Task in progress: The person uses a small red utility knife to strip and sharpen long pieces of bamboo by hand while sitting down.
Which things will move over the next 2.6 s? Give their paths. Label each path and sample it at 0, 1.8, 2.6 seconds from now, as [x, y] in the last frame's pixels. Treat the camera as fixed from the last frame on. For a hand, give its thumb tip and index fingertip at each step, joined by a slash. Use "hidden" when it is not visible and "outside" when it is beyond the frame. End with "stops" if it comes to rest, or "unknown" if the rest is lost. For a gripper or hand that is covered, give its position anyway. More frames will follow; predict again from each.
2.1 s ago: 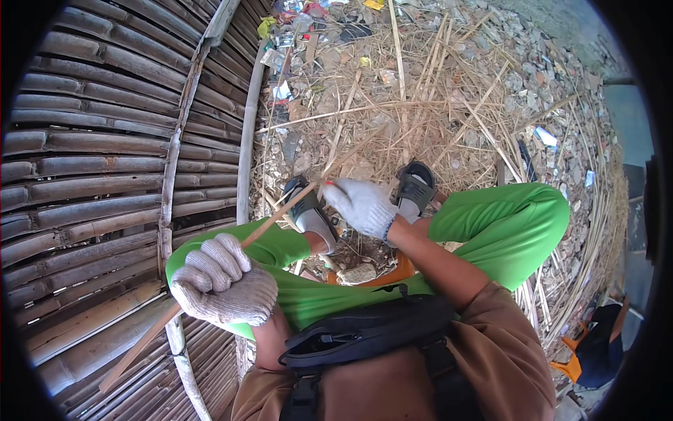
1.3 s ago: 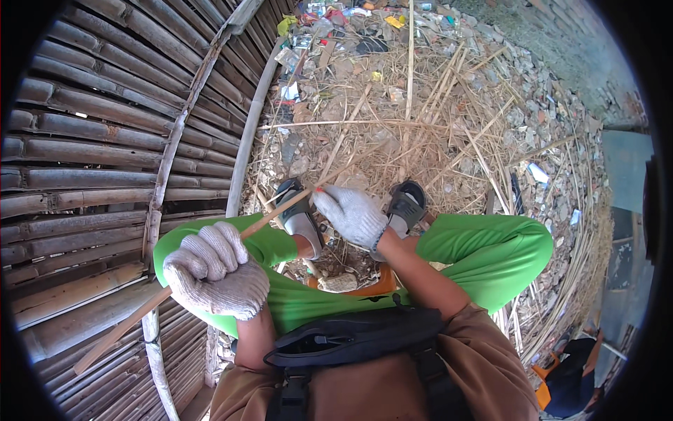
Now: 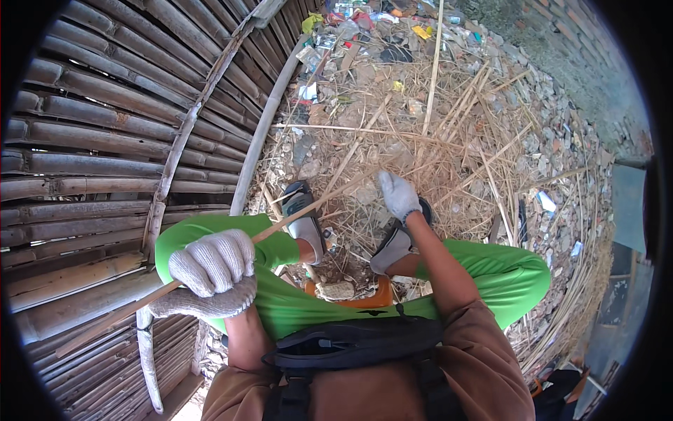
long thin bamboo strip: [268, 232] [261, 231] [258, 220]
left hand: [149, 317]/[209, 293] [151, 308]/[206, 288] [146, 294]/[195, 278]
right hand: [379, 173]/[381, 182] [396, 155]/[400, 161] [400, 157]/[406, 160]

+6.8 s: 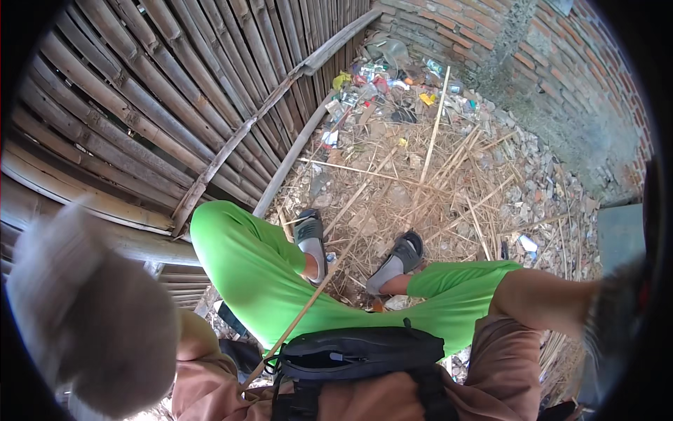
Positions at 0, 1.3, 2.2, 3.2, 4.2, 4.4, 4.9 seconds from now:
long thin bamboo strip: [321, 288] [291, 203] [278, 199] [291, 194] [295, 192] stops
small red utility knife: hidden [351, 208] [318, 214] hidden hidden hidden hidden
left hand: [231, 251]/[211, 188] [182, 201]/[209, 212] [192, 213]/[232, 216] [188, 207]/[226, 210] [185, 200]/[220, 207] stops
right hand: [604, 250]/[609, 182] [342, 209]/[355, 195] [325, 216]/[327, 224] [367, 209]/[369, 220] [371, 209]/[372, 218] [385, 202]/[387, 212] [389, 208]/[392, 218]

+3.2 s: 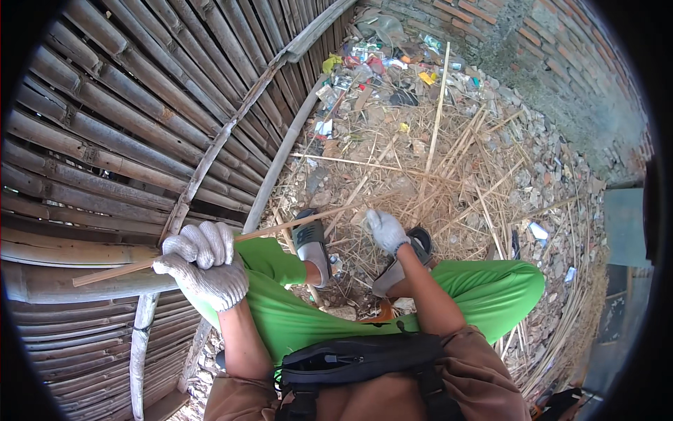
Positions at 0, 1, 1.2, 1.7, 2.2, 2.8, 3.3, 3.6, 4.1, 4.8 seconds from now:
long thin bamboo strip: [268, 230] [274, 225] [281, 220] [280, 221] [277, 220] [282, 227] [264, 236] [265, 234] [271, 232] [274, 228]
small red utility knife: hidden hidden hidden hidden hidden hidden [355, 215] [323, 227] [351, 213] [339, 219]
left hand: [151, 266]/[195, 260] [147, 259]/[188, 256] [146, 256]/[187, 253] [146, 256]/[186, 255] [144, 259]/[185, 257] [164, 250]/[202, 272] [165, 254]/[201, 276] [165, 253]/[198, 278] stops
right hand: [363, 210]/[366, 220] [366, 206]/[368, 214] [381, 196]/[385, 205] [386, 201]/[390, 210] [393, 202]/[398, 208] [383, 199]/[386, 210] [349, 217]/[357, 228] [325, 230]/[332, 235] [348, 216]/[356, 229] [342, 221]/[349, 229]

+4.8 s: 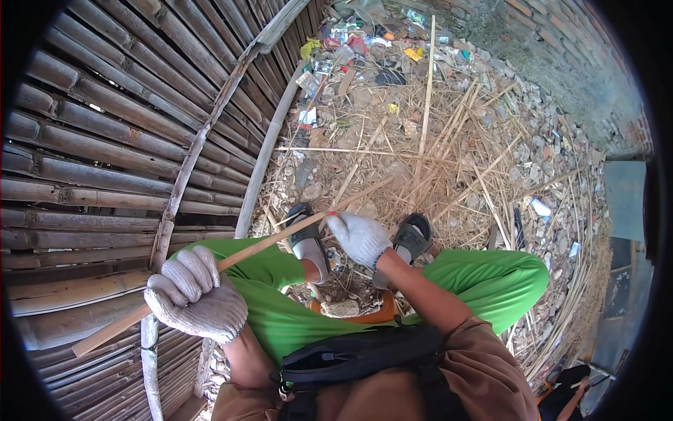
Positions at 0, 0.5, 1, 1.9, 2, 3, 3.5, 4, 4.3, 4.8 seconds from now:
long thin bamboo strip: [254, 248] [257, 246] [255, 246] [262, 240] [260, 241] [264, 238] [267, 255] [276, 282] [285, 290] [312, 305]
small red utility knife: [332, 215] [376, 196] [331, 211] [367, 199] [352, 201] [338, 212] [329, 219] [292, 279] [306, 275] [348, 264]
left hand: [143, 287]/[183, 305] [143, 283]/[183, 303] [142, 284]/[180, 304] [138, 284]/[178, 301] [137, 287]/[177, 305] [136, 285]/[178, 304] [159, 328]/[198, 331] [213, 376]/[224, 354] [227, 386]/[229, 355] [267, 411]/[250, 377]
right hand: [336, 217]/[344, 223] [374, 196]/[378, 205] [340, 213]/[349, 221] [362, 203]/[367, 211] [351, 206]/[358, 214] [390, 192]/[394, 201] [331, 225]/[339, 235] [303, 281]/[315, 276] [310, 286]/[321, 281] [340, 290]/[347, 286]

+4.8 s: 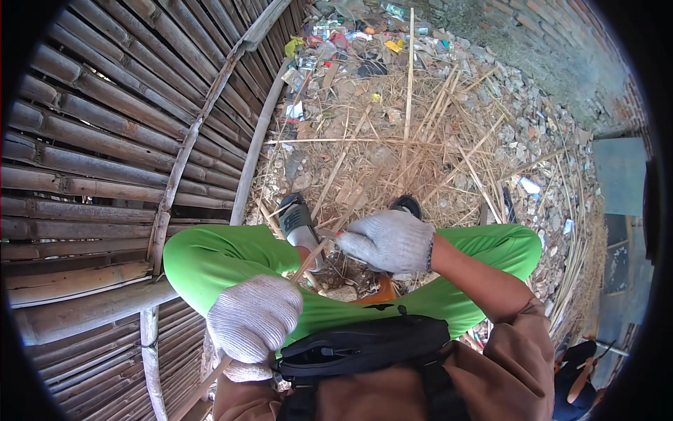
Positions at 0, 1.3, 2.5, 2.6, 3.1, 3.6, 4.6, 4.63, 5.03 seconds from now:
long thin bamboo strip: [305, 265] [311, 264] [324, 265] [328, 267] [321, 271] [321, 271] [318, 269] [315, 265] [305, 273]
small red utility knife: [339, 235] [314, 275] [331, 262] [344, 247] [342, 249] [334, 252] [333, 260] [325, 264] [319, 266]
left hand: [264, 376]/[247, 347] [198, 340]/[253, 339] [274, 381]/[282, 359] [279, 384]/[283, 359] [279, 388]/[280, 360] [273, 390]/[277, 362] [243, 367]/[271, 346] [245, 368]/[271, 345] [223, 347]/[254, 343]
right hand: [332, 257]/[340, 258] [321, 282]/[335, 273] [338, 268]/[346, 275] [340, 267]/[344, 270] [341, 266]/[348, 265] [335, 272]/[341, 271] [330, 272]/[341, 275] [328, 277]/[339, 279] [322, 274]/[332, 278]

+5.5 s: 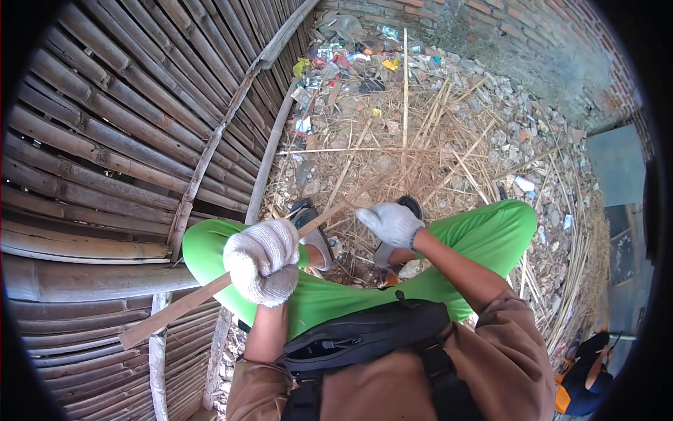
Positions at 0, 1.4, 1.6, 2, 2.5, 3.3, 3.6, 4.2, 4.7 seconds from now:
long thin bamboo strip: [300, 233] [283, 200] [274, 212] [267, 213] [270, 193] [331, 145] [348, 174] [343, 188] [342, 188]
small red utility knife: [359, 209] [305, 179] [320, 179] [316, 179] [318, 164] [342, 168] [333, 188] [330, 209] [327, 216]
left hand: [237, 257]/[265, 270] [252, 181]/[259, 178] [285, 188]/[284, 192] [260, 202]/[258, 209] [152, 204]/[187, 163] [211, 156]/[273, 161] [251, 227]/[304, 214] [282, 269]/[310, 244] [313, 248]/[310, 252]
right hand: [355, 214]/[367, 221] [295, 191]/[306, 185] [309, 187]/[313, 183] [306, 185]/[316, 184] [307, 173]/[316, 169] [343, 171]/[341, 176] [338, 194]/[335, 195] [334, 218]/[335, 226] [332, 224]/[332, 224]

